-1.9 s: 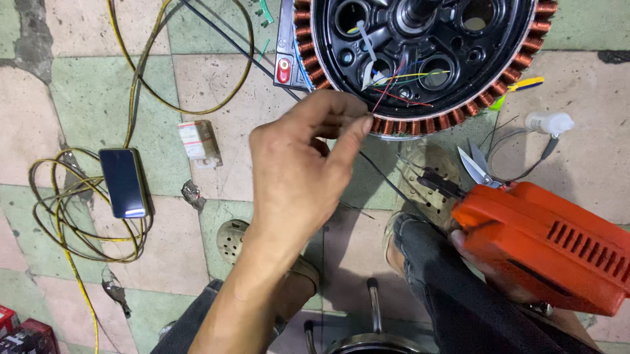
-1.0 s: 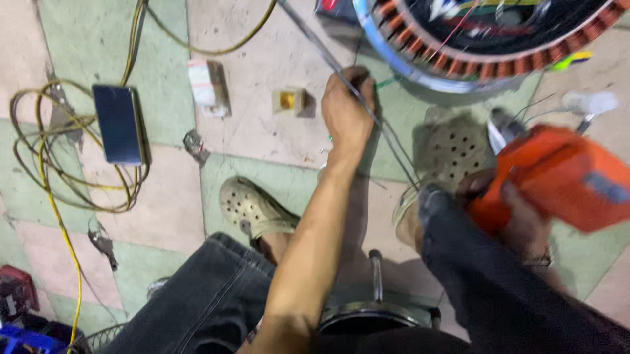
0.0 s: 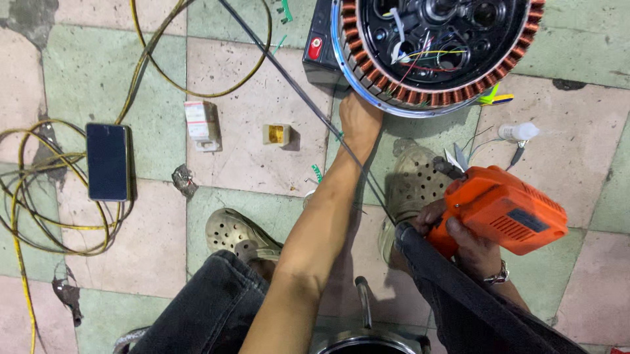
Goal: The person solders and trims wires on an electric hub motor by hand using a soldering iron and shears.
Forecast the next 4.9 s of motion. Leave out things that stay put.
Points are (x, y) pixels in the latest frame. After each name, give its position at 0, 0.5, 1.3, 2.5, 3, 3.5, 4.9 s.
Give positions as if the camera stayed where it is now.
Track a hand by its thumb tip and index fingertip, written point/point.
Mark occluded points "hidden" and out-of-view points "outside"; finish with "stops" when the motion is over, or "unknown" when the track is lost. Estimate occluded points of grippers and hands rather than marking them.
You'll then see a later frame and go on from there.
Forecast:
orange soldering gun: (502, 209) (554, 214) (560, 197) (532, 205) (520, 219) (534, 233) (508, 220)
spool of solder wire: (309, 201) (309, 201) (309, 201) (309, 201) (318, 208) (325, 215) (281, 120)
left hand: (379, 92)/(380, 89) (282, 224)/(268, 212) (365, 99)/(363, 86) (300, 196)/(296, 187) (347, 192)/(331, 179) (326, 228)/(323, 199) (321, 109)/(322, 93)
right hand: (450, 223)/(435, 218) (475, 230)/(486, 193) (487, 211)/(487, 180) (471, 210)/(481, 177) (475, 231)/(459, 210) (481, 231)/(465, 212) (452, 219)/(451, 199)

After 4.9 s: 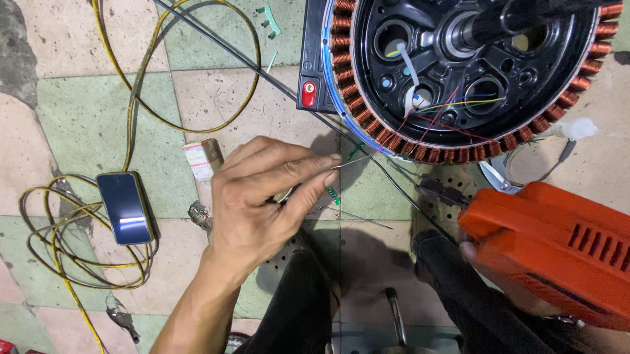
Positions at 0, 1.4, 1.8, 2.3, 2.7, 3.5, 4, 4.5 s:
spool of solder wire: (282, 194) (289, 186) stops
right hand: (489, 249)/(485, 220) (478, 247)/(479, 217) (478, 248)/(480, 219) (478, 251)/(481, 220) (479, 252)/(482, 221) (478, 254)/(482, 223) stops

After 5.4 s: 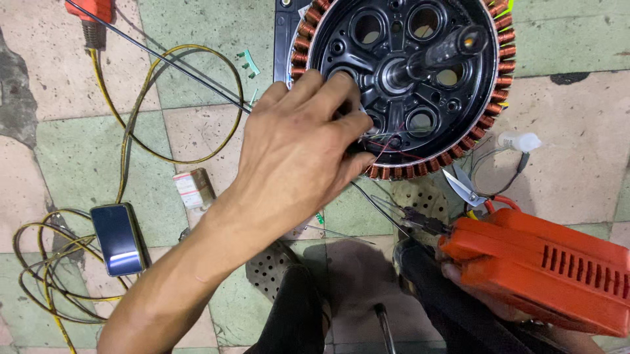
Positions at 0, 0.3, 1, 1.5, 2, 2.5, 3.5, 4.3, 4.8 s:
orange soldering gun: (541, 270) (541, 271) (545, 269) (538, 271) (537, 271) (543, 268) (546, 272) (527, 278) (525, 279)
spool of solder wire: hidden hidden (304, 197) (304, 206) (327, 203) (318, 218) (302, 245) (314, 232) (314, 232)
left hand: (369, 167)/(359, 127) (361, 160)/(361, 135) (346, 168)/(335, 167) (343, 175)/(332, 174) (360, 169)/(348, 165) (375, 190)/(369, 180) (342, 220)/(340, 202) (349, 213)/(342, 201) (349, 213)/(341, 203)
right hand: (453, 276)/(454, 247) (453, 280)/(458, 249) (459, 278)/(463, 244) (462, 279)/(463, 250) (464, 275)/(465, 249) (472, 267)/(475, 242) (489, 285)/(472, 270) (477, 273)/(465, 258) (467, 285)/(463, 259)

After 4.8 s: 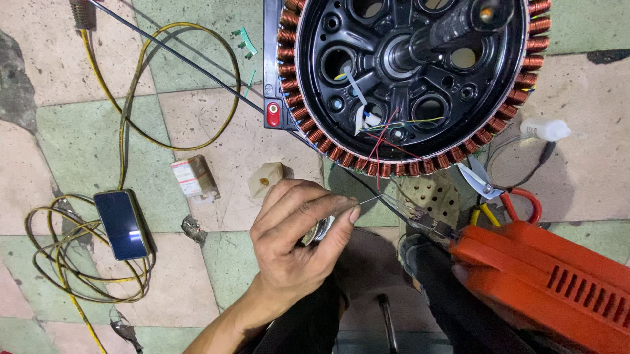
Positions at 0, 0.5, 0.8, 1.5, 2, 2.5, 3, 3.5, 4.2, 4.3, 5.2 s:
orange soldering gun: (549, 282) (550, 284) (550, 285) (550, 285) (549, 286) (547, 285) (548, 285) (548, 286) (549, 287) (553, 289) (572, 264)
right hand: (483, 284)/(481, 255) (481, 284)/(480, 253) (484, 288)/(481, 256) (483, 289)/(478, 257) (482, 289)/(476, 257) (481, 289)/(475, 257) (478, 285)/(473, 255) (483, 290)/(475, 260) (476, 292)/(465, 263) (478, 294)/(465, 266) (501, 258)/(508, 225)

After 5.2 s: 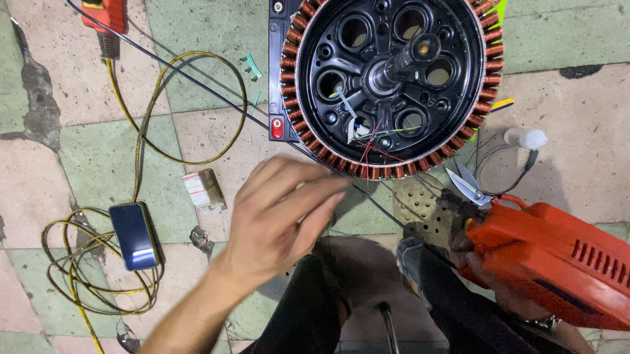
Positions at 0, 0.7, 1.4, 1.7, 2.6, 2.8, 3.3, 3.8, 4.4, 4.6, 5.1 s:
orange soldering gun: (553, 264) (573, 249) (576, 248) (580, 246) (586, 246) (578, 244) (565, 281) (545, 275) stops
short thin red wire piece: hidden (393, 226) (420, 265) (412, 254) (428, 244) (433, 240) (402, 142) (416, 140) (429, 143) (431, 150) (431, 151)
left hand: (332, 206)/(336, 189) (398, 246)/(389, 216) (421, 284)/(405, 240) (395, 275)/(394, 264) (410, 246)/(419, 234) (414, 246)/(417, 233) (395, 174)/(391, 160) (406, 164)/(406, 153) (408, 167)/(413, 156) stops
right hand: (488, 261)/(494, 230) (450, 260)/(462, 241) (438, 274)/(478, 202) (431, 259)/(456, 229) (448, 250)/(468, 231) (444, 248)/(463, 230) (481, 266)/(502, 241) (465, 274)/(483, 244) (457, 278)/(476, 249) stops

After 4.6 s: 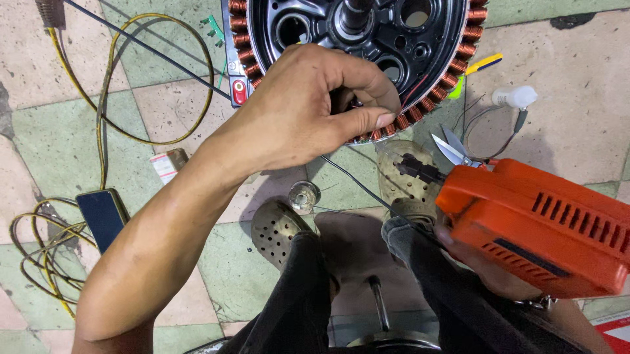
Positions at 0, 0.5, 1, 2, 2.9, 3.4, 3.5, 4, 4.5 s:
right hand: (444, 240)/(465, 207) (445, 243)/(466, 209) (442, 240)/(463, 205) (445, 238)/(474, 192) (444, 240)/(469, 196) (443, 239)/(470, 195) (442, 239)/(469, 194) (444, 238)/(467, 204) (445, 239)/(469, 200)

